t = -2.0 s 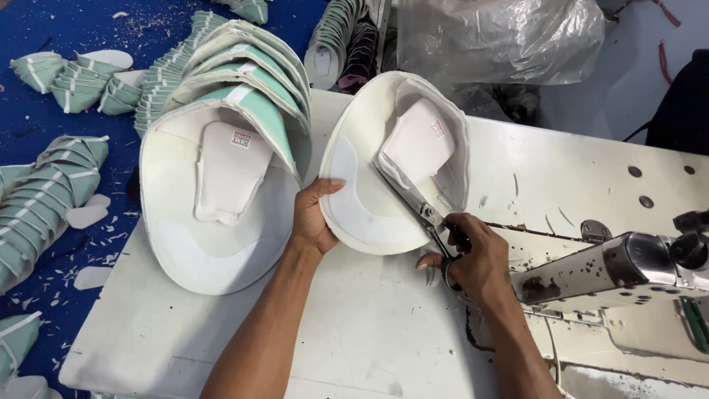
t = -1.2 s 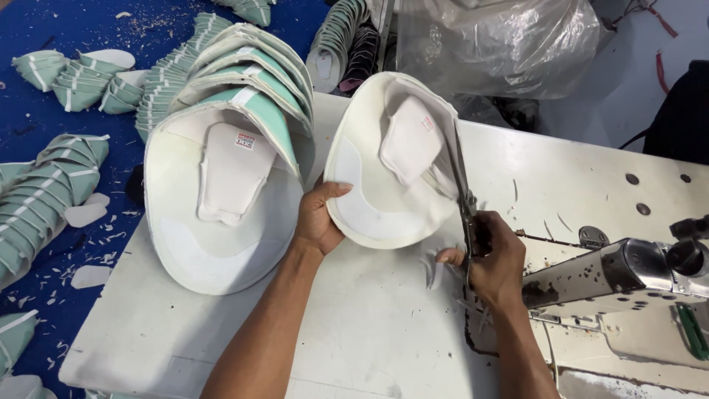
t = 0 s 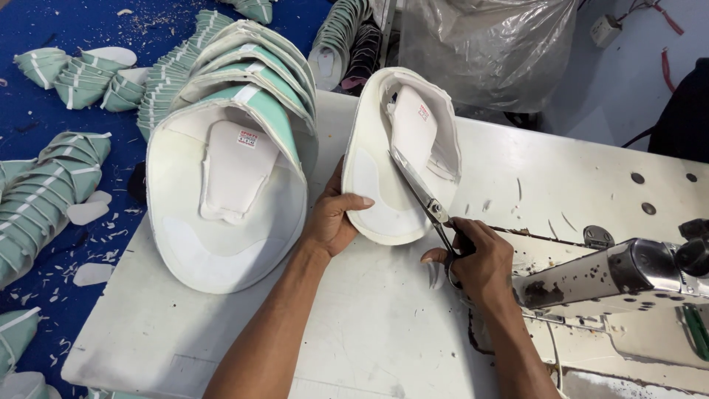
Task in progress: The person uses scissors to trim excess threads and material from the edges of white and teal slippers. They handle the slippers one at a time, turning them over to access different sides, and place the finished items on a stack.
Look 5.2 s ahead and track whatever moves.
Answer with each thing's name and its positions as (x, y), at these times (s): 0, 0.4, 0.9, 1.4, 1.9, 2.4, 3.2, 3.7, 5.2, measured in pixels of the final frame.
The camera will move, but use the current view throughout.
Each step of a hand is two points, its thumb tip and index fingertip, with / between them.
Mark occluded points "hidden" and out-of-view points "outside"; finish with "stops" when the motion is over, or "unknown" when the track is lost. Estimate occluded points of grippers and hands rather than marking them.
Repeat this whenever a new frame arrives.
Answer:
large metal scissors: (434, 211) (443, 207) (432, 209) (435, 209) (433, 209) (447, 214) (440, 225) (440, 226) (481, 196)
white and teal shoe upper: (402, 156) (401, 158) (400, 157) (402, 159) (399, 159) (394, 160) (396, 173) (396, 174) (400, 152)
left hand: (366, 205)/(361, 151) (367, 205)/(362, 150) (368, 206)/(363, 150) (370, 206)/(365, 152) (359, 188)/(365, 155) (333, 171)/(352, 159) (334, 170)/(359, 161) (334, 171)/(356, 160) (361, 195)/(364, 159)
right hand: (424, 256)/(452, 220) (427, 250)/(454, 227) (420, 259)/(455, 222) (429, 249)/(453, 222) (421, 260)/(453, 223) (425, 267)/(462, 223) (427, 271)/(463, 221) (426, 272)/(458, 223) (460, 234)/(481, 218)

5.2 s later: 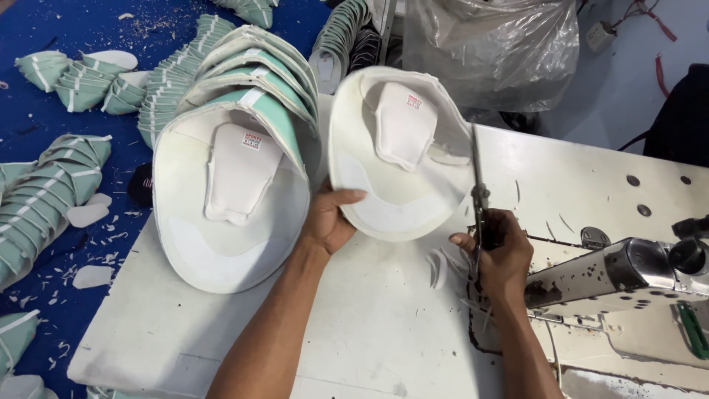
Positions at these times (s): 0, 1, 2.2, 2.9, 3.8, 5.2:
large metal scissors: (480, 197) (526, 190) (515, 193) (524, 205) (490, 198) (455, 205)
white and teal shoe upper: (401, 153) (432, 169) (413, 178) (437, 166) (417, 188) hidden
left hand: (362, 195)/(365, 160) (378, 209)/(418, 203) (380, 205)/(375, 177) (389, 228)/(388, 181) (378, 202)/(373, 183) (432, 250)/(436, 247)
right hand: (459, 235)/(480, 219) (488, 222)/(498, 217) (490, 214)/(487, 216) (482, 223)/(495, 215) (457, 233)/(475, 227) (429, 249)/(458, 229)

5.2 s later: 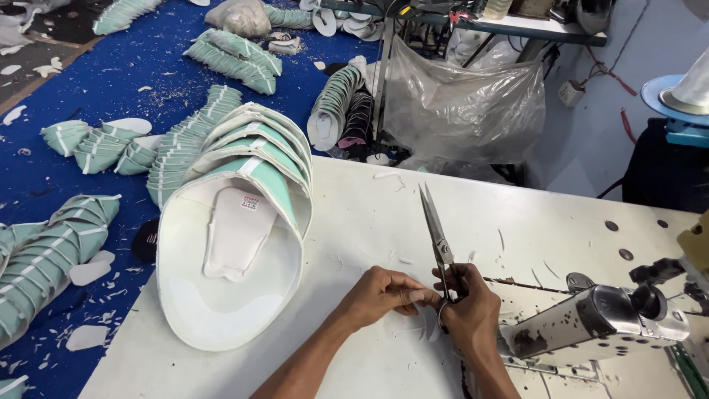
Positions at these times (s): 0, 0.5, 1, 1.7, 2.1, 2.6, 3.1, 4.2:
large metal scissors: (442, 248) (440, 250) (439, 253) (437, 254) (436, 255) (438, 255) (446, 245) (492, 238)
left hand: (422, 294)/(426, 291) (421, 304)/(418, 297) (424, 307)/(425, 298) (423, 311)/(421, 300) (422, 313)/(415, 303) (424, 311)/(426, 298) (422, 295)/(429, 287) (439, 318)/(452, 286)
right hand: (420, 293)/(447, 271) (418, 298)/(446, 275) (420, 298)/(446, 274) (418, 300)/(443, 276) (416, 304)/(441, 277) (419, 301)/(440, 275) (423, 291)/(442, 273) (527, 320)/(458, 254)

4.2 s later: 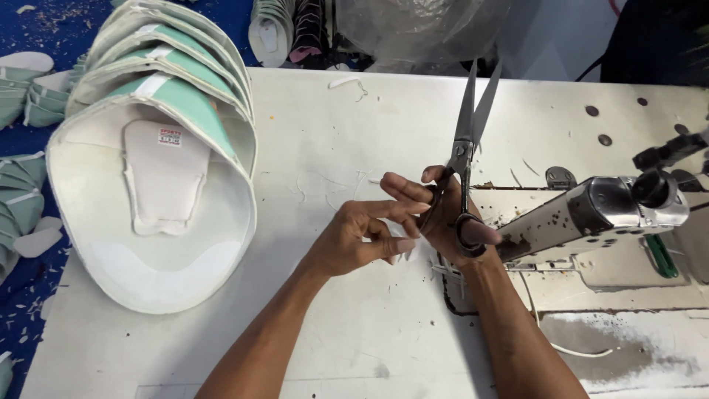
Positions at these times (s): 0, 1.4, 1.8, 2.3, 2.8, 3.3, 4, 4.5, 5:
large metal scissors: (462, 153) (394, 185) (395, 184) (392, 186) (391, 179) (390, 180) (390, 179) (389, 179) (395, 175)
left hand: (409, 247)/(421, 211) (447, 277)/(453, 272) (452, 273)/(462, 264) (453, 276)/(460, 264) (455, 275)/(451, 258) (451, 274)/(448, 263) (444, 267)/(449, 257) (437, 260)/(448, 252) (444, 260)/(438, 248)
right hand: (501, 237)/(426, 177) (402, 220)/(367, 221) (404, 202)/(363, 221) (394, 208)/(361, 222) (425, 219)/(361, 212) (405, 201)/(360, 213) (401, 201)/(361, 211) (397, 200)/(360, 210) (412, 200)/(364, 206)

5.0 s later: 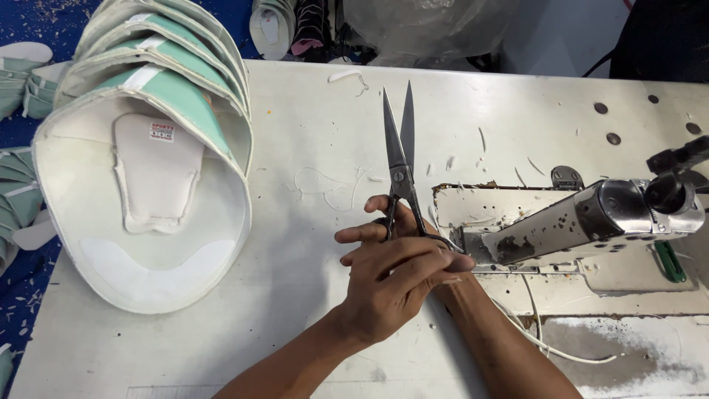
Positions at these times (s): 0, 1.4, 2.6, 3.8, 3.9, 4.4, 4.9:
large metal scissors: (400, 177) (469, 154) (447, 196) (424, 179) (422, 183) (420, 177) (421, 175)
white and teal shoe upper: (142, 190) (277, 183) (403, 182) (298, 221) (295, 197) (330, 187) (331, 178)
left hand: (453, 270)/(447, 257) (381, 211)/(379, 200) (324, 165)/(329, 158) (334, 178)/(347, 176) (333, 181)/(345, 177) (299, 221)/(309, 214) (338, 191)/(345, 182)
right hand: (418, 205)/(367, 209) (425, 195)/(431, 175) (419, 195)/(419, 181) (397, 247)/(434, 195) (395, 253)/(438, 192) (406, 220)/(441, 181) (417, 212)/(440, 178)

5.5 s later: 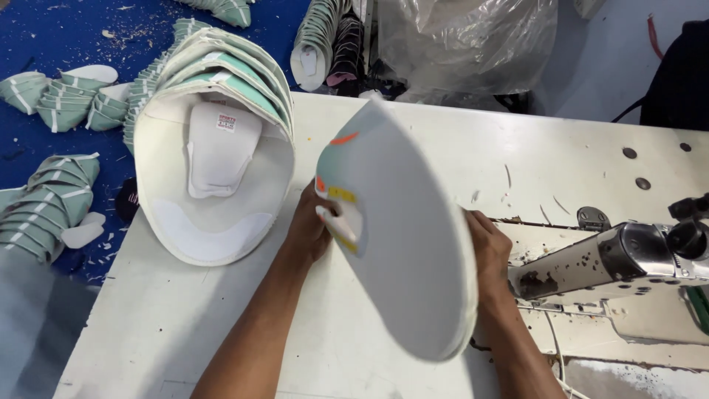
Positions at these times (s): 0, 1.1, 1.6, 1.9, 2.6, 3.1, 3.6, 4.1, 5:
large metal scissors: hidden (436, 194) (451, 189) (448, 192) (461, 188) (494, 191) (520, 182) (523, 184) (538, 179)
white and teal shoe upper: (401, 227) (355, 165) (345, 152) (369, 160) (367, 143) (415, 128) (411, 138) (418, 133) (417, 156)
left hand: (341, 198)/(346, 178) (327, 236)/(334, 222) (368, 201)/(374, 188) (374, 201)/(379, 191) (371, 198)/(379, 191) (338, 185)/(338, 174) (321, 185)/(308, 176) (337, 190)/(321, 177) (328, 182)/(302, 170)
right hand: (448, 229)/(452, 205) (419, 236)/(455, 198) (422, 235)/(468, 199) (431, 228)/(468, 196) (434, 230)/(474, 201) (463, 223)/(475, 216) (494, 206)/(491, 203) (478, 208)/(490, 202) (486, 211)/(499, 200)

